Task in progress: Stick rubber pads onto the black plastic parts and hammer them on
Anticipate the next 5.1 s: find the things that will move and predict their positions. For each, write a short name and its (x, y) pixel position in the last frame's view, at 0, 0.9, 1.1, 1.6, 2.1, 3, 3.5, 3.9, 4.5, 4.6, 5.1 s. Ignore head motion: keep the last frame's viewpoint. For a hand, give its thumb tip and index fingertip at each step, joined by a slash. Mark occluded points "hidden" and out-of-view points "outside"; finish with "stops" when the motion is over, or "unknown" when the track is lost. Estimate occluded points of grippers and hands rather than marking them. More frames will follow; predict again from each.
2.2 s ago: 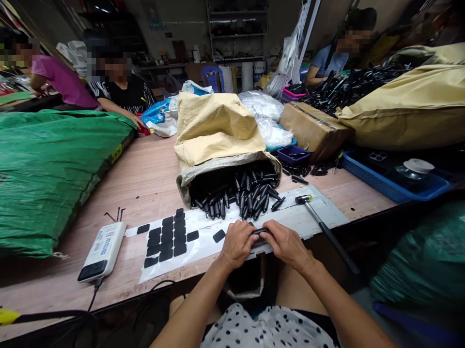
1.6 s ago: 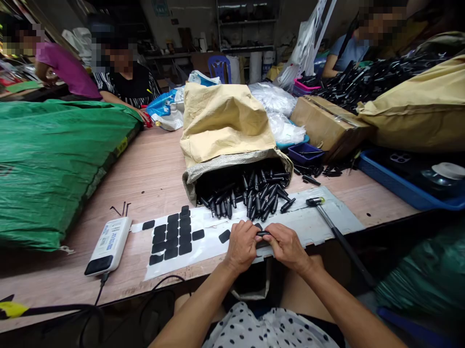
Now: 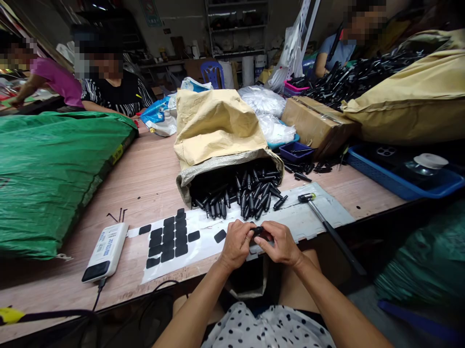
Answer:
small mallet with yellow tip and black handle: (329, 230) (329, 230) (329, 230) (329, 230) (329, 230) (320, 232) (278, 253) (268, 251) (289, 240) (308, 231) (328, 222)
black tapered plastic part: (256, 230) (275, 286) hidden hidden hidden hidden hidden hidden hidden hidden hidden
black tapered plastic part: hidden hidden hidden (221, 205) (228, 227) (256, 233) (243, 235) stops
left hand: (253, 231)/(258, 231) (268, 287)/(274, 279) (255, 289)/(260, 276) (224, 210)/(223, 200) (232, 231)/(231, 219) (258, 238)/(255, 233) (243, 240)/(242, 233) (243, 239)/(243, 232) (244, 240)/(242, 233) (245, 240)/(241, 233) (242, 236)/(241, 233)
right hand: (256, 238)/(266, 240) (274, 226)/(275, 237) (272, 226)/(274, 237) (269, 228)/(274, 236) (268, 229)/(273, 237) (309, 223)/(313, 220) (273, 248)/(264, 233) (262, 248)/(249, 231) (285, 235)/(276, 218) (304, 225)/(296, 210) (297, 213)/(294, 204)

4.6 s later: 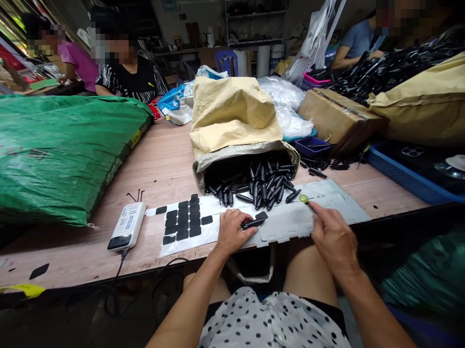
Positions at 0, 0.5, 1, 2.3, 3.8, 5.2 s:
small mallet with yellow tip and black handle: (323, 222) (346, 215) (348, 222) (348, 222) (343, 214) (299, 225)
black tapered plastic part: (253, 223) (252, 221) (252, 223) (271, 271) hidden hidden
left hand: (256, 228)/(253, 221) (253, 224)/(253, 221) (253, 226)/(252, 223) (266, 272)/(267, 267) (252, 223)/(251, 217) (253, 225)/(252, 220)
right hand: (318, 217)/(310, 203) (311, 206)/(308, 197) (257, 226)/(261, 228) (274, 219)/(270, 214) (333, 202)/(342, 201) (296, 221)/(287, 204)

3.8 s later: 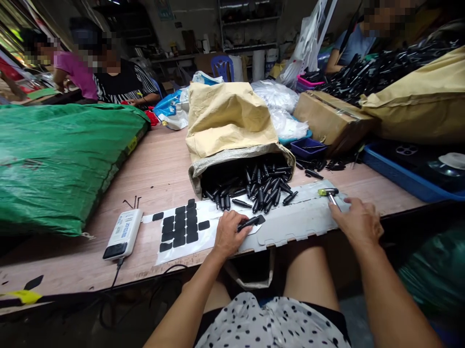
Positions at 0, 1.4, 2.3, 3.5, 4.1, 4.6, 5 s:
small mallet with yellow tip and black handle: (340, 215) (295, 228) (349, 219) stops
right hand: (329, 203)/(339, 202) (293, 224)/(283, 207) (253, 225)/(257, 229) (247, 231)/(251, 231) (248, 234)/(254, 232) (251, 233)/(258, 233) (252, 233)/(259, 233)

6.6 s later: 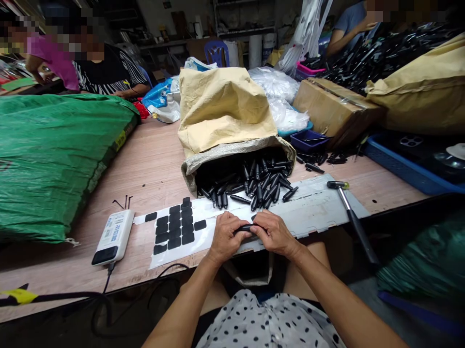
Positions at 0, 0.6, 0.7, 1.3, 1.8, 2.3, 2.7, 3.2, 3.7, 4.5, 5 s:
small mallet with yellow tip and black handle: (352, 216) (352, 216) (352, 216) (352, 216) (352, 216) (352, 216) (352, 216) (352, 216) (352, 216) (313, 231) (283, 243)
black tapered plastic part: (246, 228) (248, 228) (248, 228) (247, 227) (252, 229) (250, 227) (261, 274) hidden hidden hidden hidden
black tapered plastic part: (240, 199) (240, 199) (240, 199) (240, 199) (240, 199) (240, 199) (240, 199) (240, 198) (228, 199) (246, 225) (245, 225)
left hand: (250, 231)/(251, 225) (251, 231)/(250, 226) (251, 231)/(250, 227) (250, 228)/(248, 225) (246, 226)/(249, 228) (248, 228)/(250, 229) (260, 278)/(260, 278) (246, 206)/(244, 203) (239, 208)/(235, 203) (250, 228)/(248, 223) (250, 227)/(247, 224)
right hand: (252, 227)/(258, 234) (249, 233)/(254, 231) (251, 231)/(255, 232) (251, 230)/(258, 236) (249, 233)/(258, 234) (262, 224)/(261, 230) (273, 212)/(268, 221) (270, 213)/(268, 222) (310, 198)/(309, 199) unknown

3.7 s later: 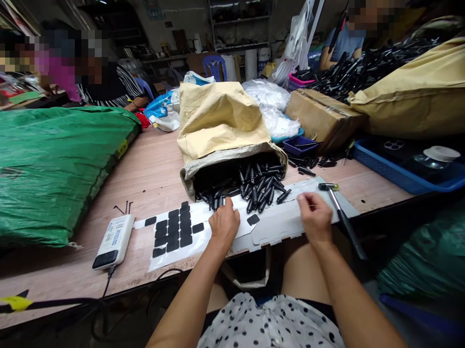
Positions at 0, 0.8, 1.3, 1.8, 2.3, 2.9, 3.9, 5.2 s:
small mallet with yellow tip and black handle: (342, 217) (303, 232) (275, 242) (317, 218) (335, 216) (335, 216) (335, 216) (341, 206)
black tapered plastic part: (224, 203) (242, 227) (241, 227) (239, 226) (240, 226) (240, 227) (245, 227) hidden
left hand: (234, 211)/(230, 207) (245, 230)/(243, 225) (245, 230)/(242, 226) (242, 229)/(241, 225) (243, 229)/(241, 225) (243, 229)/(242, 227) (241, 225)/(241, 235) (209, 213)/(206, 213)

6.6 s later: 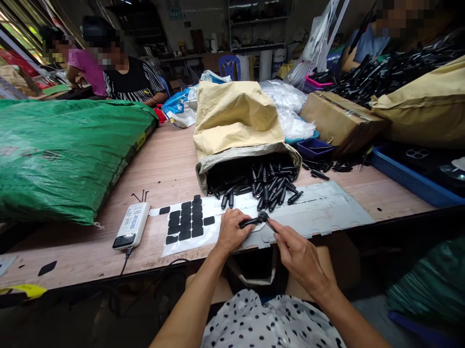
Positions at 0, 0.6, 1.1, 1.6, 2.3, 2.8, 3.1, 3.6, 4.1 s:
small mallet with yellow tip and black handle: (285, 238) (351, 212) (350, 218) stops
black tapered plastic part: (249, 221) (249, 220) (250, 222) (251, 221) (255, 223) (258, 225) (256, 224) (269, 263) hidden
left hand: (253, 225)/(253, 220) (249, 224)/(252, 218) (251, 225)/(250, 222) (250, 224)/(252, 220) (251, 220)/(254, 225) (251, 220)/(253, 228) (250, 219)/(248, 232) (271, 264)/(274, 260) (246, 230)/(248, 225)
right hand: (282, 234)/(271, 218) (336, 210)/(336, 200) (257, 224)/(259, 226) (256, 225)/(258, 227) (255, 224)/(257, 228) (255, 229)/(258, 228) (261, 232)/(259, 225) (275, 222)/(272, 219) (274, 222)/(271, 221)

